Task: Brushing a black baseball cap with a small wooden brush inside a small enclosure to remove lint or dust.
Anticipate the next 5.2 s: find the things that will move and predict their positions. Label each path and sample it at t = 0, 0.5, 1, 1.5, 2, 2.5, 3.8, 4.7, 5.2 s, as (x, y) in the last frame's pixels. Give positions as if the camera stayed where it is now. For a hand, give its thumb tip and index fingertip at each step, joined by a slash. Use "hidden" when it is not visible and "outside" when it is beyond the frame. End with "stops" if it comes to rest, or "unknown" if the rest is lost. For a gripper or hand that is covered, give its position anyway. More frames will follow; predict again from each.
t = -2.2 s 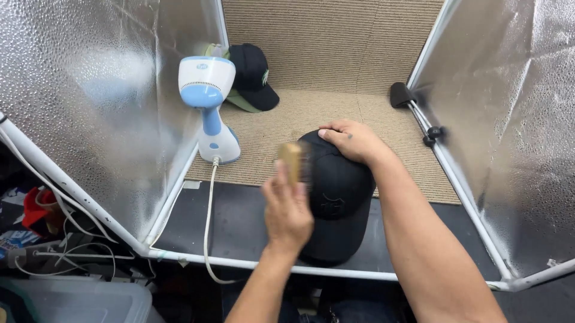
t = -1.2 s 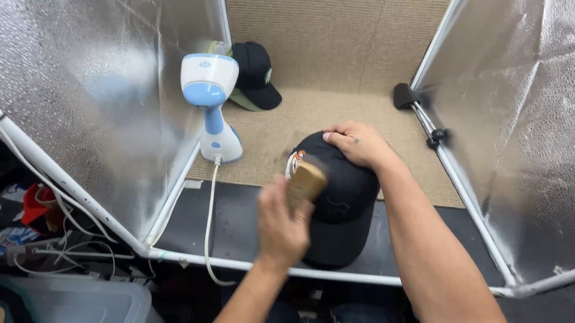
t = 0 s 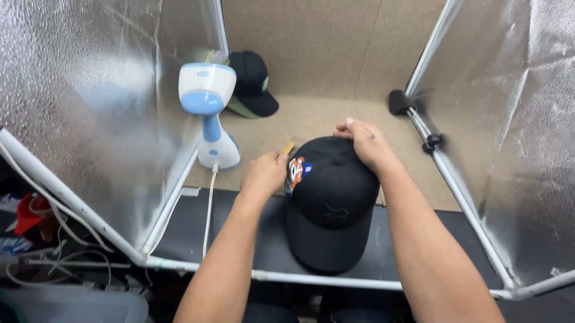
small wooden brush: (285, 154) (274, 153) (341, 141) (356, 137) (378, 161) (347, 135) (390, 182) (353, 184) (393, 185)
left hand: (287, 156)/(281, 158) (273, 165)/(264, 154) (333, 166)/(311, 158) (369, 205)/(360, 183) (368, 205)/(360, 183) (367, 209)/(361, 185) (325, 141)/(328, 138) (320, 139)/(319, 142) (318, 140)/(319, 140)
right hand: (348, 124)/(334, 130) (351, 119)/(345, 115) (361, 145)/(357, 129) (359, 130)/(363, 138) (354, 148)/(371, 162) (354, 134)/(349, 127) (397, 179)/(397, 172) (348, 212)/(355, 189) (398, 190)/(406, 172)

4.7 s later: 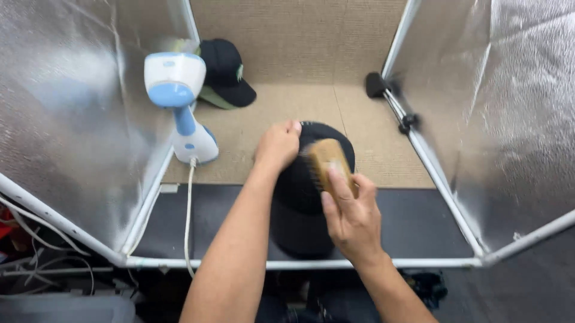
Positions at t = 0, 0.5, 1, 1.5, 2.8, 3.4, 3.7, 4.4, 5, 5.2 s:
small wooden brush: (329, 168) (368, 166) (322, 132) (297, 134) (313, 180) (279, 213) (300, 227) (322, 233) (363, 219) (346, 222)
left hand: (295, 125)/(295, 128) (293, 127)/(294, 126) (314, 160)/(310, 157) (319, 173)/(313, 161) (303, 133)/(306, 123) stops
right hand: (325, 196)/(331, 172) (373, 171)/(381, 152) (333, 138)/(327, 123) (309, 144)/(301, 132) (320, 208)/(319, 187) (279, 235)/(276, 216) (312, 248)/(304, 232) (326, 258)/(330, 240) (373, 239)/(375, 220) (362, 238)/(362, 212)

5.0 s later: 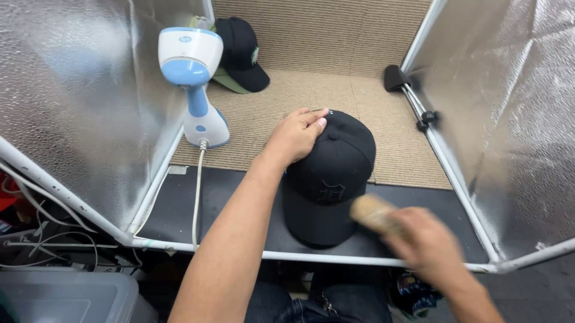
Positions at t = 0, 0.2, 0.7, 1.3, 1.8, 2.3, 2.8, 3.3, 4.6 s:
small wooden brush: (377, 216) (360, 218) (297, 208) (323, 212) (374, 130) (389, 154) (372, 152) (387, 132) (381, 156)
left hand: (322, 120)/(327, 112) (323, 120)/(327, 112) (324, 120)/(328, 111) (323, 121)/(329, 112) (324, 121)/(330, 110) (323, 119)/(316, 104) (323, 121)/(324, 111) (323, 115)/(321, 109) (351, 182)/(344, 160)
right hand: (387, 237)/(390, 218) (376, 236)/(379, 210) (305, 229)/(305, 197) (337, 224)/(334, 200) (372, 152)/(393, 119) (389, 160)/(402, 150) (377, 174)/(393, 141) (392, 138)/(400, 122) (375, 136)/(368, 153)

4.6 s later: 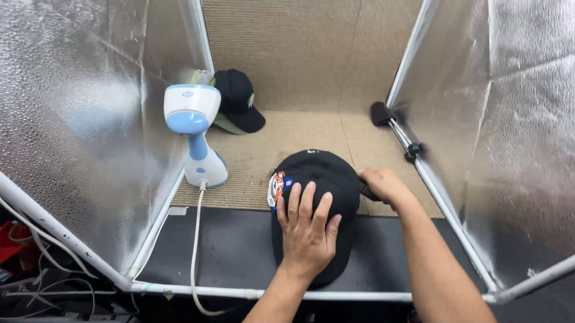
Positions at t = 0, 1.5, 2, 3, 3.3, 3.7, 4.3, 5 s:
small wooden brush: (367, 188) (370, 200) (351, 159) (306, 132) (310, 144) (354, 168) (344, 149) (338, 159)
left hand: (339, 216)/(330, 196) (336, 214)/(329, 192) (338, 215)/(329, 195) (311, 147)/(301, 137) (312, 139)/(302, 149) (340, 167)/(341, 159) (341, 162)/(334, 157) (333, 173)/(334, 159)
right hand: (361, 171)/(356, 187) (376, 191)/(365, 191) (346, 155)/(351, 166) (306, 216)/(315, 190) stops

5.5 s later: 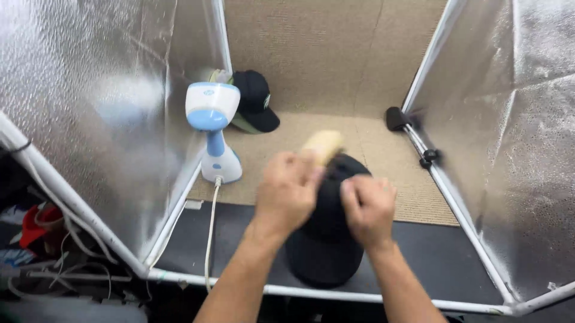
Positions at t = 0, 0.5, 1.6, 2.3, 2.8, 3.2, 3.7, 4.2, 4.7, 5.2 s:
small wooden brush: (319, 153) (283, 185) (276, 194) (293, 167) (301, 157) (297, 153) (314, 150) (308, 137) (281, 171) (330, 140)
left hand: (321, 169)/(315, 157) (282, 194)/(268, 174) (285, 211)/(260, 191) (297, 183)/(282, 166) (305, 167)/(295, 156) (296, 158)/(287, 150) (315, 159)/(308, 150) (307, 146)/(302, 139) (301, 159)/(289, 166) (328, 137)/(328, 139)
right hand: (343, 185)/(340, 186) (345, 167)/(344, 155) (344, 167)/(343, 157) (346, 167)/(343, 158) (346, 163)/(343, 155) (349, 163)/(344, 157) (352, 162)/(344, 155) (316, 222)/(324, 198) stops

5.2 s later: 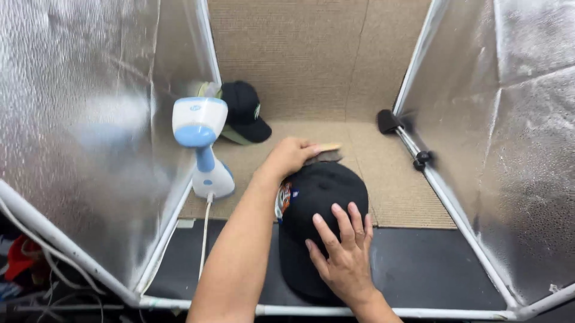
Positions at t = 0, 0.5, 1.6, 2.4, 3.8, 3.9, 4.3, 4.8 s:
small wooden brush: (321, 153) (345, 171) (347, 168) (272, 188) (268, 160) (297, 168) (341, 172) (354, 163)
left hand: (319, 149)/(319, 151) (336, 176)/(339, 163) (339, 177)/(339, 166) (272, 198)/(269, 198) (267, 169)/(260, 160) (294, 187)/(288, 174) (330, 228)/(318, 218) (348, 226)/(330, 201)
right hand: (309, 241)/(315, 219) (309, 240)/(317, 218) (309, 240)/(317, 220) (310, 241)/(317, 220) (316, 243)/(319, 219) (338, 235)/(356, 196) (348, 192)/(345, 166) (357, 158)/(361, 167)

